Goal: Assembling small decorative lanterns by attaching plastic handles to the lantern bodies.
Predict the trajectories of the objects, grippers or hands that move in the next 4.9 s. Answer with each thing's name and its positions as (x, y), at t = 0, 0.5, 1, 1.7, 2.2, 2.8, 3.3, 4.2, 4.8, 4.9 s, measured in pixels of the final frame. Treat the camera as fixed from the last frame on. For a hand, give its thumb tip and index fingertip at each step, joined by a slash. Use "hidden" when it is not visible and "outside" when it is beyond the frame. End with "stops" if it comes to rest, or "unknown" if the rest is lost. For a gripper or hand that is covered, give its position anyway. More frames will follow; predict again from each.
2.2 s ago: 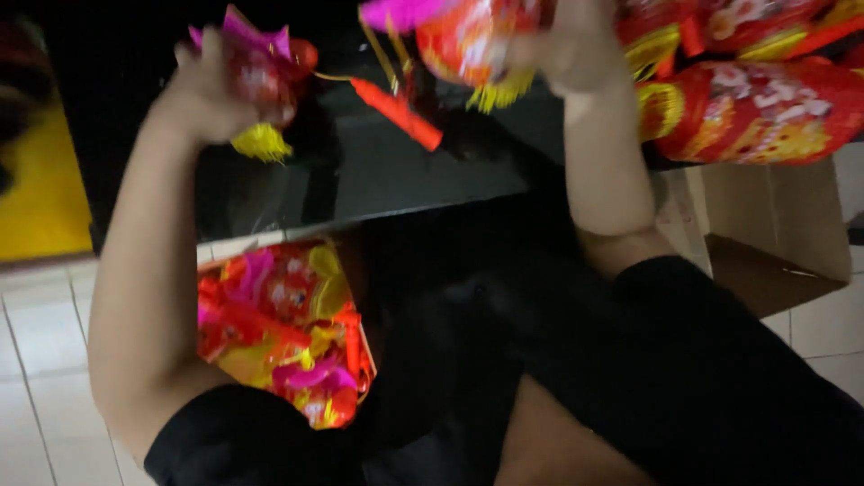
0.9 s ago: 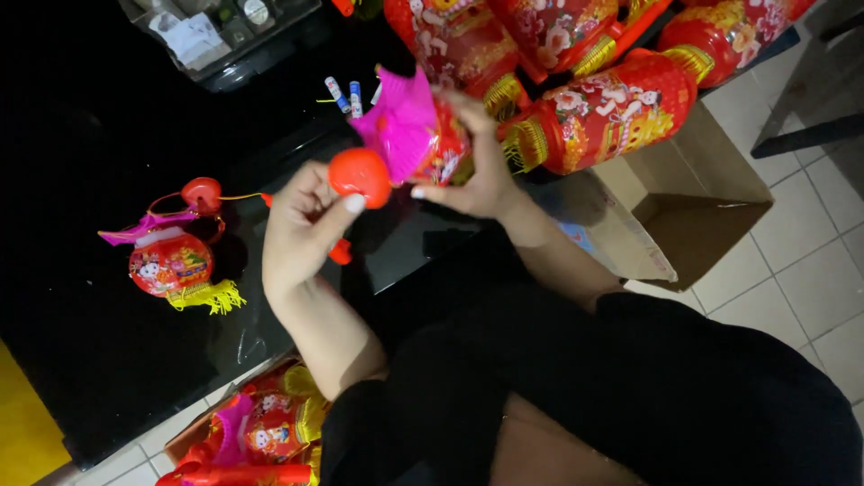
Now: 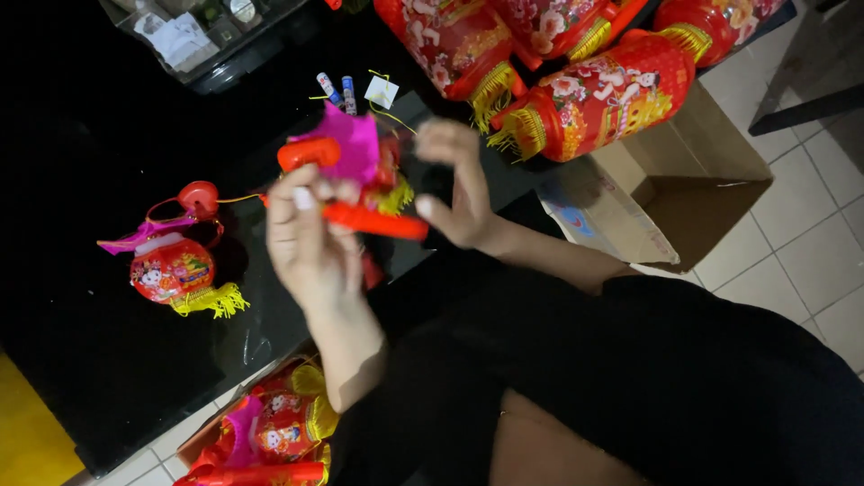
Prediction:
small red lantern with pink roof: (367, 165) (353, 251) (424, 264) (391, 220) (358, 191) (336, 183) (293, 226) (294, 221) (331, 223) (326, 221)
red plastic tube handle: (375, 221) (401, 187) (402, 161) (435, 97) (409, 87) (401, 131) (397, 155) (396, 163) (394, 167) (408, 161)
left hand: (301, 198)/(308, 175) (285, 253)/(242, 209) (410, 217)/(384, 169) (440, 263)/(417, 201) (418, 230)/(402, 194) (364, 198)/(326, 136) (286, 231)/(272, 197) (285, 225)/(281, 192) (376, 238)/(329, 201) (376, 235)/(321, 219)
right hand: (414, 207)/(419, 151) (401, 207)/(389, 170) (391, 189)/(388, 166) (417, 137)/(419, 119) (420, 93)/(408, 59) (378, 82)/(375, 69) (397, 149)/(380, 157) (392, 154)/(381, 167) (410, 183)/(392, 172) (416, 186)/(408, 174)

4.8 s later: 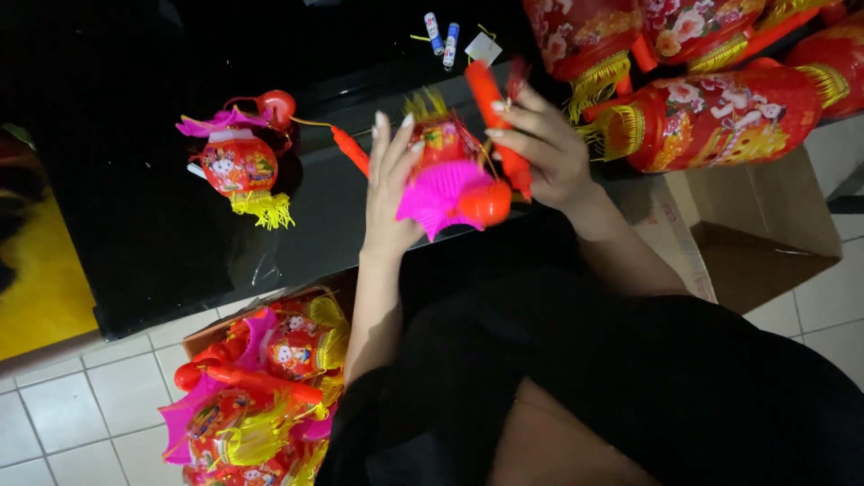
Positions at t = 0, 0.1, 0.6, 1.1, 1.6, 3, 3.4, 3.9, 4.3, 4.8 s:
small red lantern with pink roof: (443, 159) (441, 156) (449, 157) (342, 138) (328, 151) stops
red plastic tube handle: (498, 128) (517, 125) (514, 119) (460, 104) (469, 93) (459, 95) (455, 92) stops
left hand: (451, 196)/(421, 144) (451, 193)/(411, 159) (478, 189)/(454, 156) (367, 132)/(279, 135) (453, 81)/(467, 70) (415, 86)/(421, 69) (411, 83)/(418, 65) stops
right hand: (509, 150)/(494, 133) (514, 154)/(514, 138) (514, 119)/(504, 113) (456, 95)/(448, 95) (470, 85)/(455, 90) (470, 107)/(488, 99) (480, 104)/(492, 107) (483, 111)/(482, 90) (468, 110)/(477, 84) (472, 103)/(475, 88)

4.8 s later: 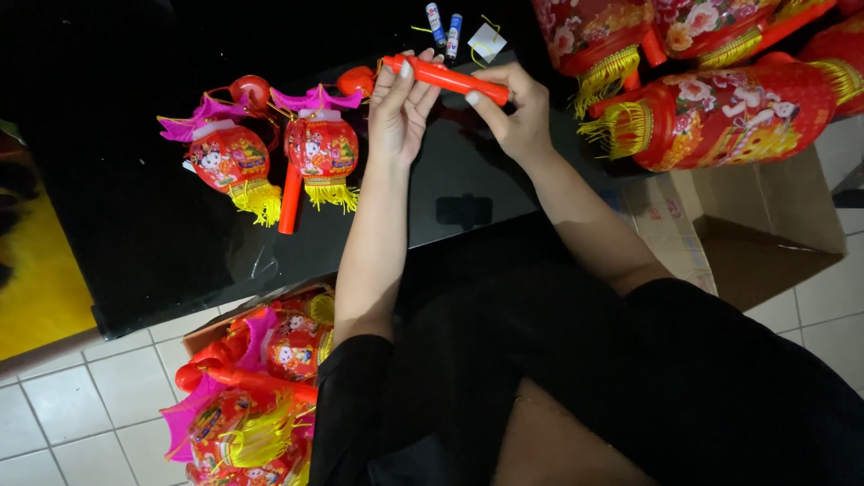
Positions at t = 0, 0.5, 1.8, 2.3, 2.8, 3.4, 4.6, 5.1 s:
red plastic tube handle: (451, 81) (448, 89) (422, 98) (422, 97) (422, 100) (420, 100) (409, 86) (423, 87)
blue and white battery: (436, 23) (436, 23) (435, 22) (443, 15) (428, 26) (420, 38) hidden hidden
left hand: (407, 70)/(412, 53) (404, 66)/(405, 61) (406, 61)/(418, 71) (406, 62)/(416, 71) (406, 67)/(419, 74) (405, 66)/(423, 67) (382, 62)/(392, 53) (405, 63)/(420, 52)
right hand: (472, 93)/(475, 78) (454, 115)/(465, 78) (436, 30)/outside (436, 16)/(448, 21) (428, 27)/(460, 42) (421, 42)/(417, 35) unknown

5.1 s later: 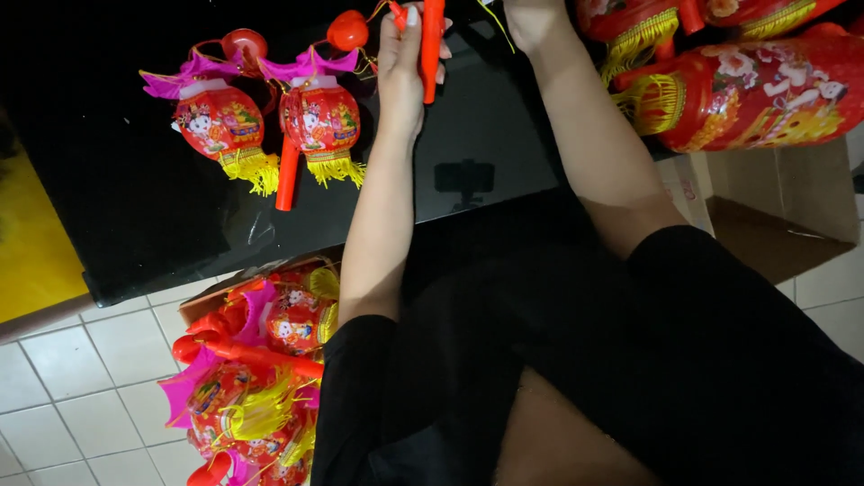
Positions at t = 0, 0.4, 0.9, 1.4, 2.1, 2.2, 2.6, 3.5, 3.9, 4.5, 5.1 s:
small red lantern with pink roof: (320, 119) (320, 119) (320, 119) (320, 119) (320, 119) (320, 119) (320, 119) (320, 119) (320, 119) (320, 119) (307, 97)
red plastic tube handle: (431, 50) (434, 50) (417, 48) (422, 59) (441, 15) (440, 15) (451, 9) (445, 11) (447, 27) (446, 22) (452, 32)
left hand: (411, 21)/(428, 9) (416, 23)/(427, 17) (394, 16)/(408, 18) (388, 29)/(410, 23) outside outside outside outside (415, 12)/outside (417, 7)/outside (421, 12)/outside

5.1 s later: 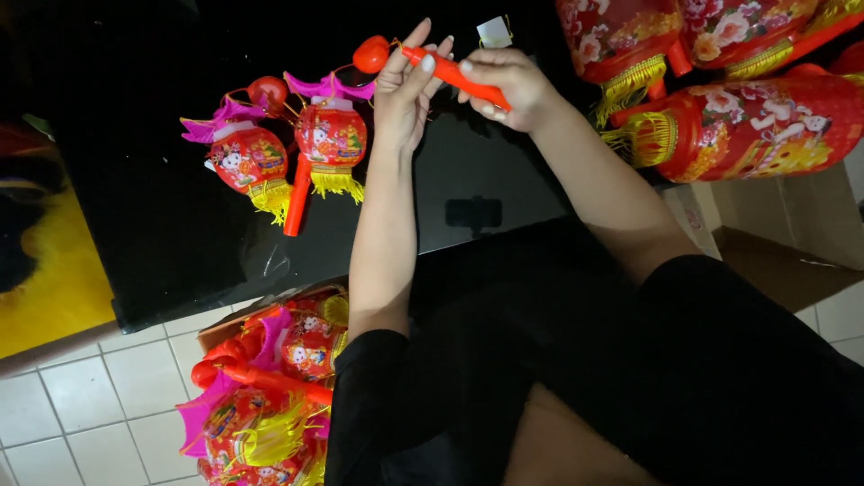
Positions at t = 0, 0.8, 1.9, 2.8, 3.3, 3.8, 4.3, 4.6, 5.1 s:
small red lantern with pink roof: (331, 135) (329, 103) (345, 83) (402, 91) (454, 162) (482, 188) (462, 179) (441, 153) (349, 146)
red plastic tube handle: (459, 78) (459, 73) (459, 84) (491, 79) (508, 138) (538, 149) (525, 148) (519, 152) (481, 129)
left hand: (432, 62)/(424, 25) (427, 60)/(432, 29) (439, 64)/(445, 26) (413, 102)/(388, 80) (471, 209)/(452, 156) (481, 219)/(468, 187) (455, 199)/(462, 166) (403, 162)/(451, 155) (383, 150)/(332, 135)
right hand: (464, 67)/(462, 81) (465, 56)/(463, 90) (453, 74)/(444, 81) (492, 47)/(469, 54) (509, 151)/(495, 132) (554, 208)/(528, 187) (524, 161)/(515, 141) (527, 125)/(505, 134) (484, 119)/(472, 111)

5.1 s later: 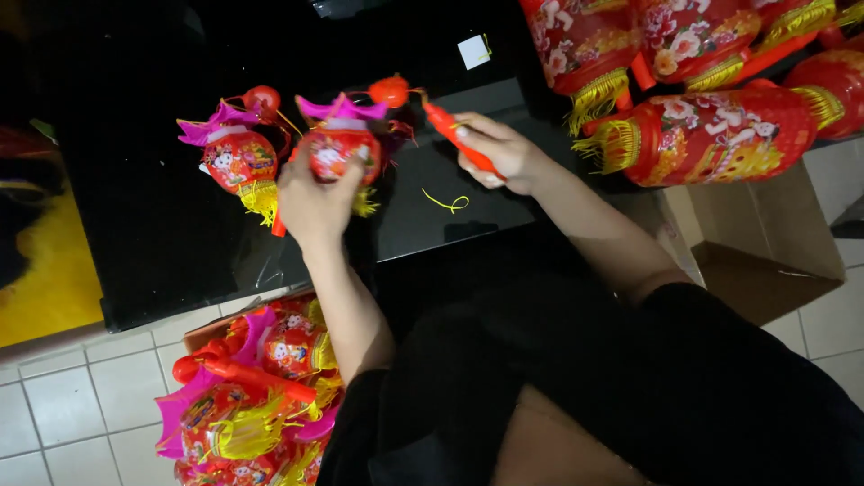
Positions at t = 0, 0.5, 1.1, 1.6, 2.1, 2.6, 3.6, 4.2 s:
small red lantern with pink roof: (339, 154) (337, 115) (322, 114) stops
red plastic tube handle: (462, 139) (449, 93) (437, 83) (433, 80) (432, 82) (428, 83) (439, 83) (436, 83)
left hand: (369, 155)/(322, 143) (429, 81)/(441, 66) (420, 74)/(423, 61) (406, 76)/(407, 60) (406, 77)/(408, 64) (400, 77)/(404, 65) stops
right hand: (464, 129)/(454, 123) (451, 81)/(444, 101) (451, 90)/(447, 108) (462, 83)/(462, 105) (468, 80)/(466, 107) (466, 80)/(469, 111) (457, 96)/(465, 74) (459, 96)/(460, 86)

